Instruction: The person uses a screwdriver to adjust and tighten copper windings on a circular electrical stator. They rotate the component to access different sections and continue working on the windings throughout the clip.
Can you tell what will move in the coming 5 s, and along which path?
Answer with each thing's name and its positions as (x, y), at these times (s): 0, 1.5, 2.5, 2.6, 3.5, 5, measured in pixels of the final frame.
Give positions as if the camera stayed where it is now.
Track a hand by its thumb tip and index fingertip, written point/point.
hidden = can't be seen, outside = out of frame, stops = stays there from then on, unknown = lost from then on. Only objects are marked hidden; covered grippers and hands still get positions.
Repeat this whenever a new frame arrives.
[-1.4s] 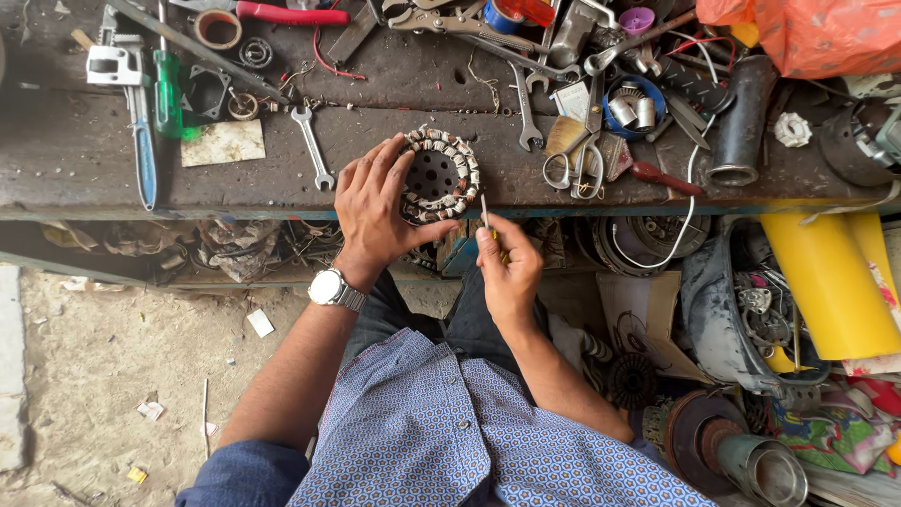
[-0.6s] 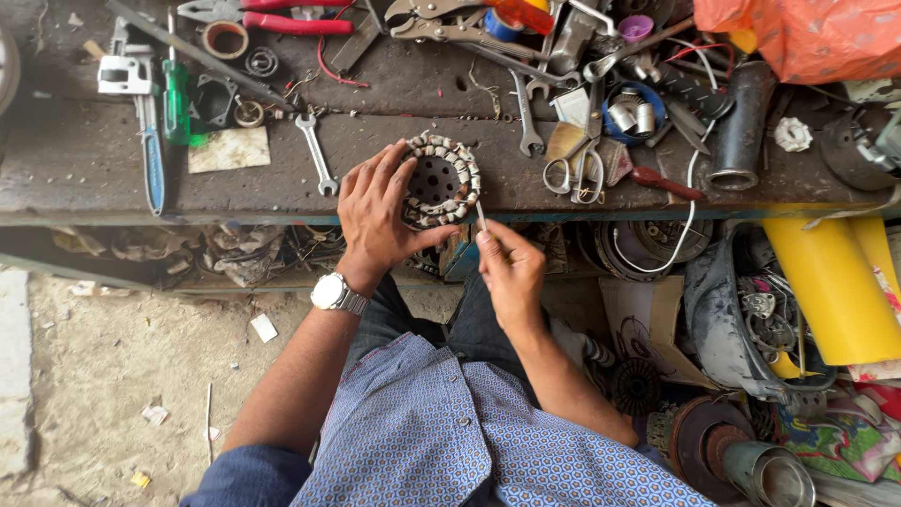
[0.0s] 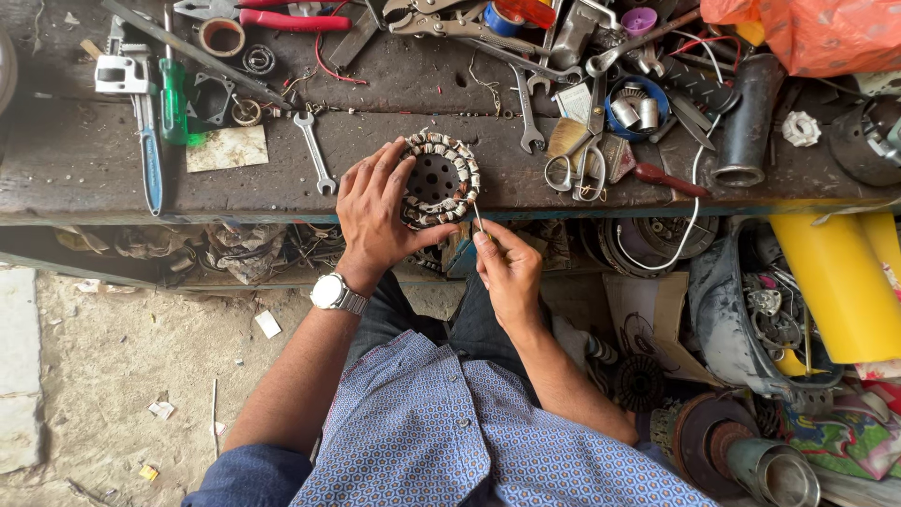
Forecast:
small yellow screwdriver: (487, 237) (494, 241) (550, 199) (551, 179) (536, 165) (511, 138)
left hand: (459, 227)/(408, 155) (462, 237)/(418, 153) (463, 232)/(414, 139) (460, 230)/(414, 137) (481, 210)/(483, 196) (372, 139)/(350, 158)
right hand: (478, 236)/(474, 221) (483, 241)/(479, 228) (544, 202)/(540, 190) (539, 182)/(540, 168) (524, 158)/(529, 149) outside

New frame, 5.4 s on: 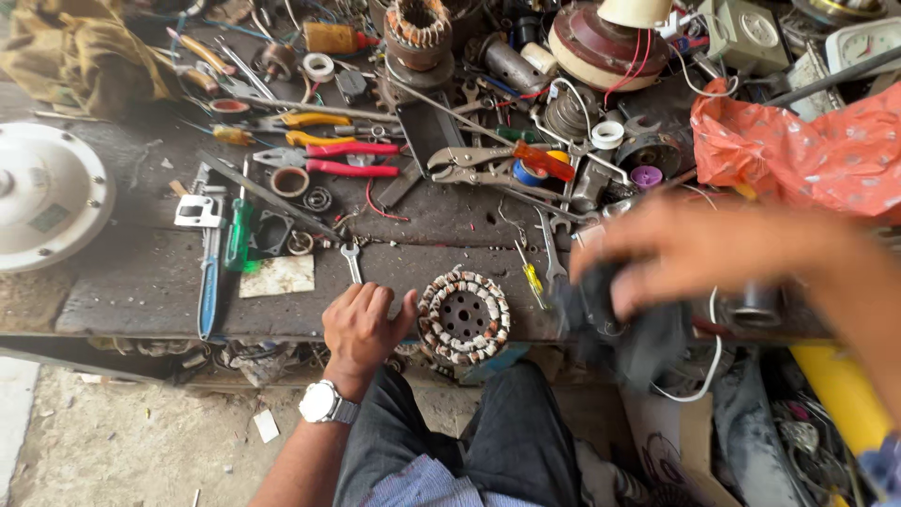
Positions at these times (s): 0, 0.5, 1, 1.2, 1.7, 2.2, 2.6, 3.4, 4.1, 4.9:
small yellow screwdriver: (531, 276) (531, 276) (531, 276) (531, 276) (531, 276) (521, 250) (524, 347) (525, 363) (526, 362) (531, 354)
left hand: (412, 289)/(386, 306) (419, 281)/(388, 299) (412, 275)/(382, 291) (402, 279)/(383, 283) (502, 351)/(492, 331) (468, 361)/(438, 263) (465, 346)/(431, 278) (474, 354)/(433, 286) (472, 353)/(436, 264) (467, 351)/(434, 262)
right hand: (617, 302)/(583, 278) (627, 159)/(636, 138) (658, 231)/(662, 236) (605, 352)/(600, 359) (553, 408)/(551, 402) (512, 264)/(531, 243) (526, 355)/(528, 344) (520, 365)/(527, 348) (518, 361)/(525, 346) (521, 359)/(525, 337)

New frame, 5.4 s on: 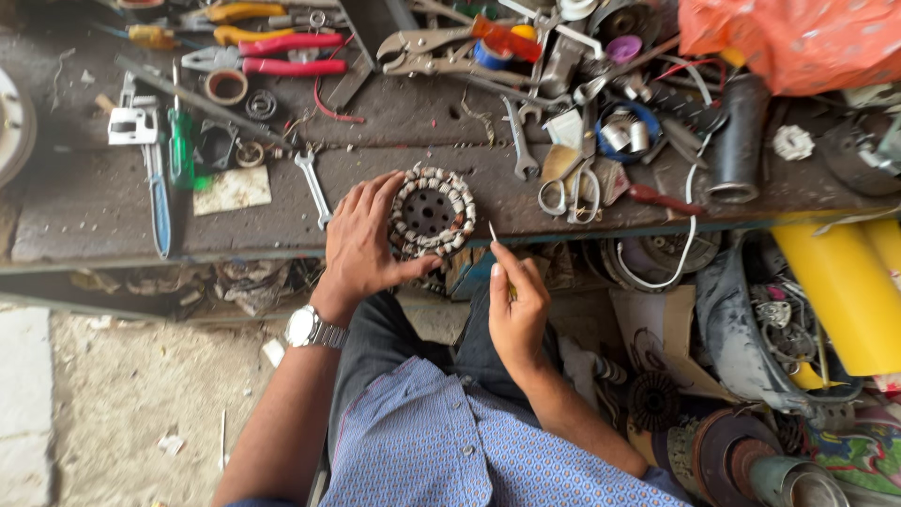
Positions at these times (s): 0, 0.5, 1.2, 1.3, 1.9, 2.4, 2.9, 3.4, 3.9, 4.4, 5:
circular stator with copper windings: (431, 213) (439, 206) (433, 199) (437, 201) (427, 196) (414, 190) (418, 190) (430, 191) (440, 220) stops
small yellow screwdriver: (503, 263) (548, 227) (555, 153) (556, 155) (553, 149) (543, 162) (549, 174) (554, 161) (549, 173) (554, 166) (559, 155)
left hand: (441, 262)/(400, 172) (448, 256)/(409, 167) (469, 210)/(469, 221) (476, 214)/(478, 220) (475, 228)/(475, 213) (473, 226)/(477, 205) (474, 207)/(467, 191) (445, 222)/(417, 149) (367, 180)/(341, 148) (250, 203)/(231, 195) (243, 319)/(239, 322)
right hand: (496, 265)/(493, 243) (538, 232)/(546, 205) (539, 159)/(548, 132) (540, 160)/(551, 134) (542, 162)/(545, 136) (536, 157)/(541, 136) (545, 167)/(550, 148) (546, 159)/(555, 135) (541, 172)/(545, 152) (545, 165)/(550, 145) (549, 157)/(557, 135)

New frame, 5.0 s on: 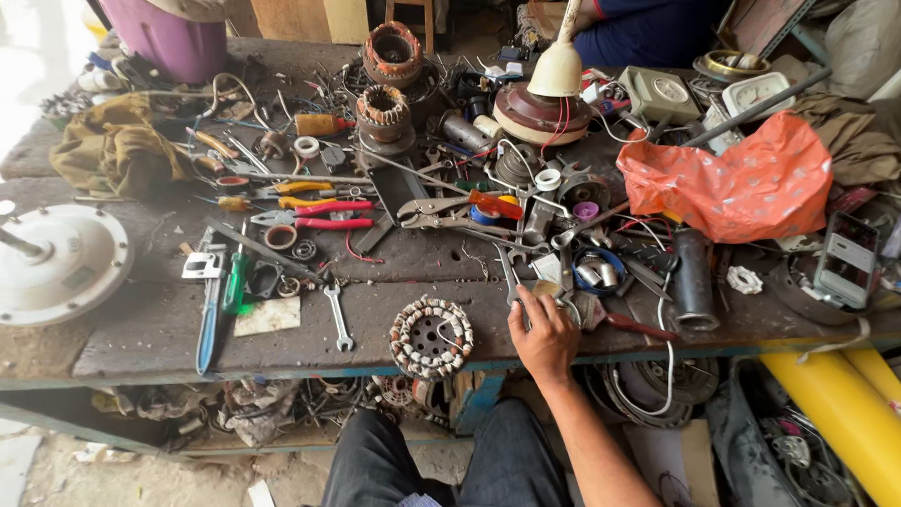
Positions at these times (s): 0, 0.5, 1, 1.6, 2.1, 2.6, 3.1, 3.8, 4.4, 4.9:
small yellow screwdriver: (522, 300) (526, 298) (525, 301) (526, 300) (527, 299) (522, 303) (518, 311) (490, 390) (481, 391) (489, 379)
left hand: (240, 460)/(234, 464) (246, 359)/(317, 314) (299, 314)/(340, 293) (428, 371)/(407, 285) (432, 381)/(410, 291) (271, 305)/(316, 281) (422, 390)/(405, 309) (421, 384)/(405, 307) stops
right hand: (518, 303)/(522, 287) (521, 301)/(524, 286) (520, 301)/(523, 287) (521, 302)/(525, 287) (523, 300)/(526, 286) (518, 304)/(519, 288) (515, 312)/(516, 295) (487, 389)/(485, 373) (478, 391)/(475, 374) (485, 387)/(482, 367)

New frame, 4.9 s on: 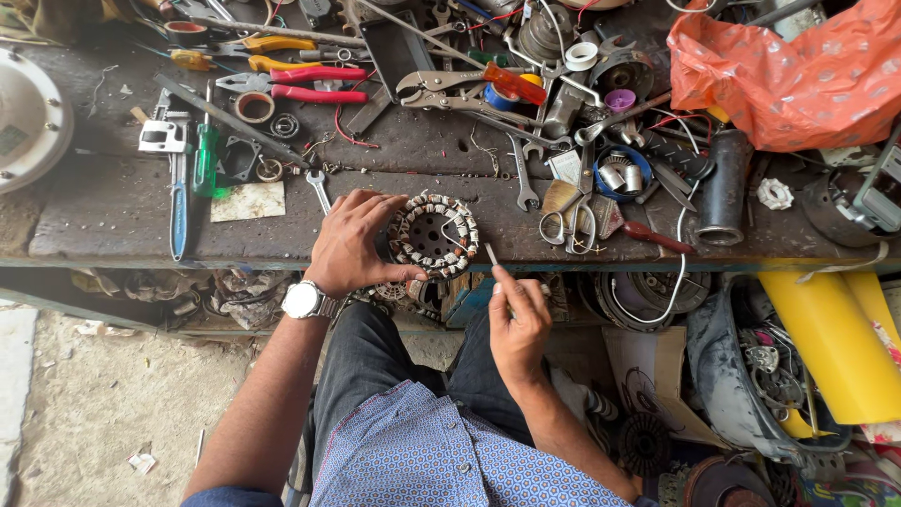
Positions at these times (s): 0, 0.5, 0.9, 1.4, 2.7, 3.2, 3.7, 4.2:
small yellow screwdriver: (501, 282) (498, 287) (500, 284) (515, 277) (528, 193) (533, 195) (536, 194) (529, 199)
left hand: (424, 281)/(402, 195) (421, 262)/(396, 195) (421, 261)/(396, 197) (423, 260)/(398, 200) (476, 251)/(484, 235) (480, 245)/(479, 237) (467, 239)/(479, 235) (460, 240)/(461, 228)
right hand: (495, 289)/(495, 269) (493, 291)/(492, 272) (497, 288)/(496, 270) (508, 282)/(508, 265) (524, 187)/(521, 172) stops

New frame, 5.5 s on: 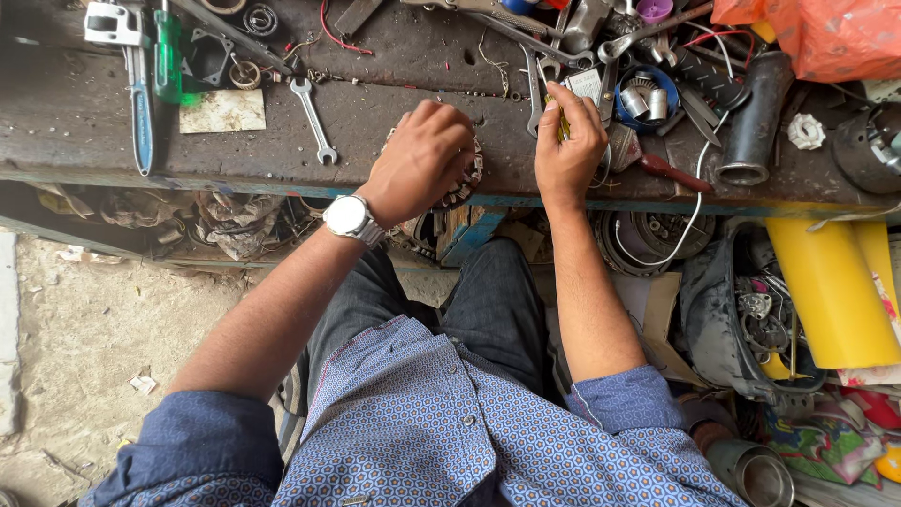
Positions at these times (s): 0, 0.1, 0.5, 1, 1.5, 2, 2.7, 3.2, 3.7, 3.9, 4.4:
small yellow screwdriver: (558, 115) (559, 116) (560, 115) (547, 136) (506, 227) (506, 225) (515, 222) (510, 228) (525, 214) (519, 222) (519, 219)
left hand: (471, 159)/(468, 147) (463, 140)/(458, 137) (470, 172)/(470, 152) (426, 216)/(398, 95) (433, 224)/(409, 102) (434, 221)/(409, 107) (435, 221)/(408, 115) (436, 220)/(408, 115) (433, 211)/(408, 110) (432, 215)/(408, 114) (445, 211)/(424, 95)
right hand: (555, 104)/(552, 84) (555, 105)/(553, 83) (557, 104)/(555, 82) (537, 135)/(544, 114) (501, 227)/(505, 211) (499, 226)/(505, 209) (507, 223)/(512, 207) (505, 227)/(508, 209) (520, 214)/(524, 198) stops

